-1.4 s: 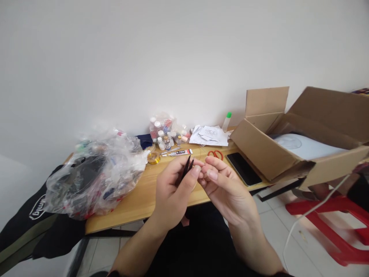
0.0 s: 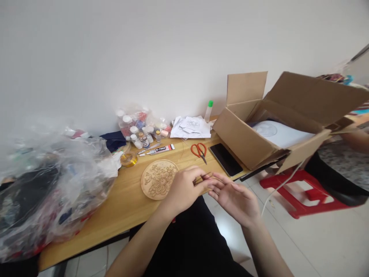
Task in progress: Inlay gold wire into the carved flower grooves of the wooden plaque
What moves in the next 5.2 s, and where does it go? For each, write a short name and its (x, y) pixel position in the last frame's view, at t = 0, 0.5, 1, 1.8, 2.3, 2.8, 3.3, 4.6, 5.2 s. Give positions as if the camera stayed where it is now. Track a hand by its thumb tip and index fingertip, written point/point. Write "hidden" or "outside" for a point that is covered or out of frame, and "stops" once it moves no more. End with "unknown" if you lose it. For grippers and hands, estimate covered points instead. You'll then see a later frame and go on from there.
black tweezers: (200, 180) (228, 194) (224, 215) (190, 178) (176, 169) (175, 170) (179, 173) (217, 202) (196, 172)
left hand: (212, 180)/(208, 183) (238, 199)/(236, 199) (235, 220)/(221, 222) (205, 177)/(203, 176) (191, 166)/(191, 165) (189, 167)/(191, 164) (194, 170)/(196, 165) (217, 209)/(222, 201) (193, 177)/(196, 169)
right hand: (232, 183)/(216, 174) (255, 194)/(237, 191) (220, 164)/(223, 150) (234, 165)/(220, 163) (217, 160)/(195, 162) (219, 162)/(196, 162) (225, 161)/(197, 165) (240, 202)/(232, 202) (235, 206)/(226, 207)

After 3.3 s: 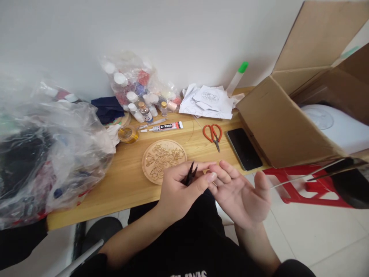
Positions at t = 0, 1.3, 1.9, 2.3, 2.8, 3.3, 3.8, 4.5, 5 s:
black tweezers: (190, 175) (224, 196) (205, 159) (206, 160) hidden hidden hidden hidden (203, 160)
left hand: (213, 174)/(215, 167) (223, 204)/(230, 195) (200, 165)/(206, 156) (200, 162)/(205, 154) (214, 162)/(216, 158) (220, 170)/(225, 170) (218, 164)/(222, 162) (227, 171)/(235, 170) (226, 181)/(232, 178)
right hand: (259, 166)/(215, 163) (249, 199)/(239, 196) (242, 201)/(231, 198) (242, 202)/(231, 198) (257, 173)/(245, 159) (251, 182)/(235, 165) (267, 191)/(239, 161) (282, 205)/(233, 162) (281, 209)/(239, 170)

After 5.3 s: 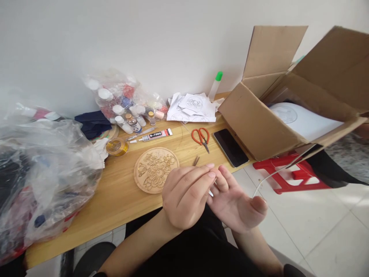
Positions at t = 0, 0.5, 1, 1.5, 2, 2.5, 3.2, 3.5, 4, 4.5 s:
left hand: (213, 179)/(215, 175) (209, 177)/(213, 172) (206, 173)/(213, 170) (206, 180)/(211, 178) (205, 182)/(209, 178) (203, 181)/(206, 179) (194, 183)/(198, 183) (192, 183)/(194, 179) (188, 185)/(192, 185) (190, 184)/(194, 182)
right hand: (259, 194)/(219, 167) (259, 191)/(223, 164) (255, 188)/(222, 164) (254, 191)/(221, 167) (253, 191)/(218, 168) (250, 190)/(214, 169) (241, 189)/(207, 171) (238, 190)/(204, 170) stops

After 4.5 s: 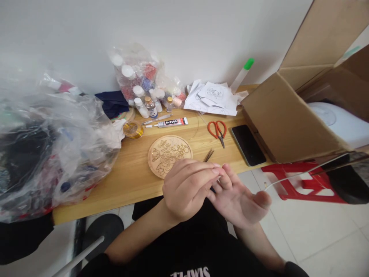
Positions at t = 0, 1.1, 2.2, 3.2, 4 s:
right hand: (268, 190)/(231, 163) (269, 189)/(229, 164) (271, 192)/(229, 168) (274, 208)/(231, 169) (269, 198)/(228, 166)

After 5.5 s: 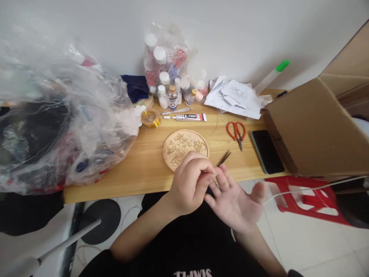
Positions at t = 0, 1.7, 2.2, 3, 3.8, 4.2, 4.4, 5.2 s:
black tweezers: (223, 159) (223, 159) (223, 159) (172, 114) (179, 124) stops
left hand: (210, 172)/(213, 175) (122, 221)/(112, 230) (221, 177)/(219, 179) (172, 115)/(174, 114) (177, 123)/(178, 120) (177, 125)/(178, 120) stops
right hand: (259, 178)/(224, 166) (237, 161)/(239, 158) (247, 159)/(246, 152) (204, 108)/(194, 106) (201, 114)/(189, 113) (202, 115)/(189, 114) stops

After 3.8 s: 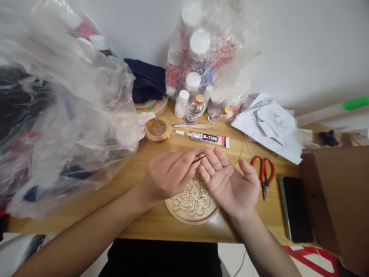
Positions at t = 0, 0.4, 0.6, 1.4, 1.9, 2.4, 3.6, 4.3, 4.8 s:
black tweezers: (197, 158) (199, 160) (199, 159) (199, 160) (199, 159) (198, 157) (193, 181) (188, 165) (176, 148)
left hand: (196, 161)/(198, 153) (195, 165)/(199, 155) (195, 165)/(199, 154) (196, 167)/(199, 157) (195, 165)/(202, 159) (194, 163)/(198, 155) (210, 170)/(198, 189) (201, 156)/(205, 168) (186, 140)/(190, 147)
right hand: (237, 156)/(218, 149) (236, 156)/(219, 151) (236, 156)/(218, 153) (235, 157)/(219, 153) (234, 158)/(219, 153) (240, 161)/(220, 151) (207, 171)/(207, 166) (232, 161)/(234, 166) (327, 266)/(320, 264)

